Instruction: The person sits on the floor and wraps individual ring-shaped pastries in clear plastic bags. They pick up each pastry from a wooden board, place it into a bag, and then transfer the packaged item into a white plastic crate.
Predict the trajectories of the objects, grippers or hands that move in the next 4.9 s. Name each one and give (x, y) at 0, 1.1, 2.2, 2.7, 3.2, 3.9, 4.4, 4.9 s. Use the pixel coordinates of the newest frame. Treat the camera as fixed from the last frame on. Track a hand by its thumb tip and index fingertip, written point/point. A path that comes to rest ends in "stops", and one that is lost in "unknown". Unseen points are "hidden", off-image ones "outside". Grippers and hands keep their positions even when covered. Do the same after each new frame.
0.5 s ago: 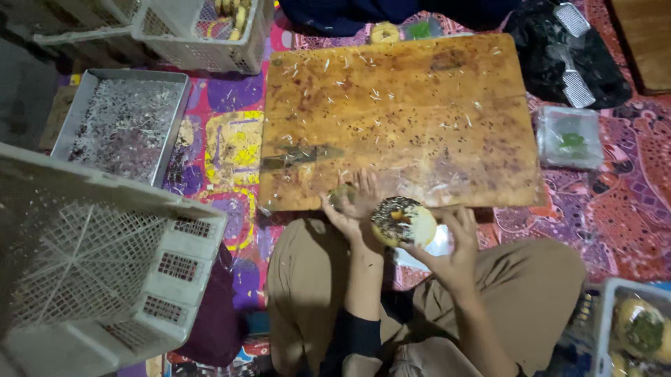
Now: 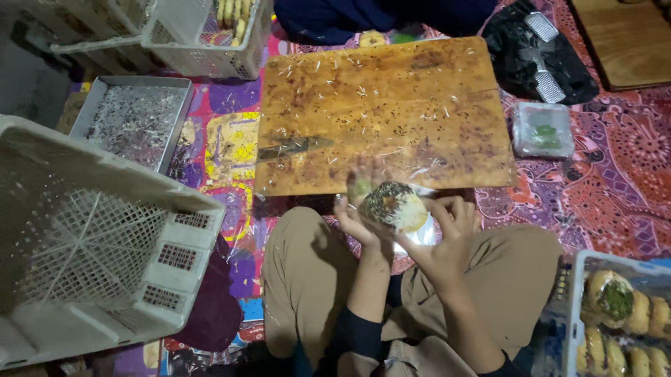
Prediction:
ring pastry with chocolate and white topping: (395, 207) (427, 293) (337, 257) (325, 284) (316, 258) (363, 219) (329, 254) (380, 270)
clear plastic bag with green logo: (382, 197) (425, 283) (337, 255) (324, 278) (319, 260) (364, 220) (329, 253) (380, 270)
stack of two wrapped ring pastries: (360, 192) (360, 192) (360, 192) (360, 192) (360, 192) (364, 224) (331, 265) (398, 287)
left hand: (341, 195)/(350, 165) (413, 263)/(408, 271) (308, 236)/(315, 241) (290, 249)/(292, 251) (300, 271)/(301, 278) (363, 206)/(354, 207) (340, 315)/(300, 241) (390, 328)/(387, 290)
right hand: (399, 232)/(422, 204) (430, 256)/(421, 240) (345, 215)/(336, 222) (330, 247)/(331, 255) (347, 254)/(351, 262) (363, 216)/(366, 213) (328, 300)/(340, 229) (380, 320)/(382, 258)

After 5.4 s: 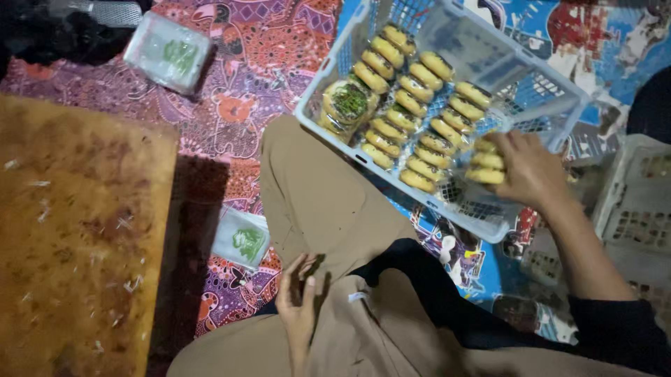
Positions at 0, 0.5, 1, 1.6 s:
ring pastry with chocolate and white topping: (489, 147) (448, 178) (455, 180) (464, 183)
clear plastic bag with green logo: (489, 147) (448, 178) (455, 180) (464, 183)
stack of two wrapped ring pastries: (485, 168) (443, 194) (448, 198) (455, 203)
wrapped ring pastry with green logo: (347, 102) (347, 102) (333, 94) (504, 146)
left hand: (316, 278)/(307, 257) (279, 284)/(276, 271) (260, 297)/(260, 285) (249, 278)/(249, 266)
right hand: (479, 185)/(490, 137) (445, 202)/(450, 171) (326, 119)/(336, 66) (510, 159)/(514, 139)

